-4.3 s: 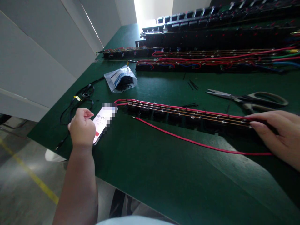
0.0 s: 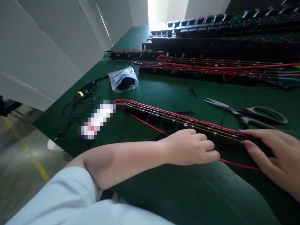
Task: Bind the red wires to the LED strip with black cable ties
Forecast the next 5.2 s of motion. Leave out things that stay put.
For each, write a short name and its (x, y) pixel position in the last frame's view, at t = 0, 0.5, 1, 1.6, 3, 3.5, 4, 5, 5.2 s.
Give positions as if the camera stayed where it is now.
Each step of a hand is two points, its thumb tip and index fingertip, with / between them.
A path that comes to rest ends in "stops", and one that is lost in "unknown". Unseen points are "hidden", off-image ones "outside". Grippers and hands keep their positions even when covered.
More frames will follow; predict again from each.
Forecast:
left hand: (209, 152)/(208, 154) (210, 152)/(208, 153) (211, 154)/(206, 153) (213, 157)/(204, 155) (235, 149)/(224, 130) (234, 148)/(223, 131) (234, 148)/(222, 132) (236, 147)/(223, 131) (236, 148)/(223, 129)

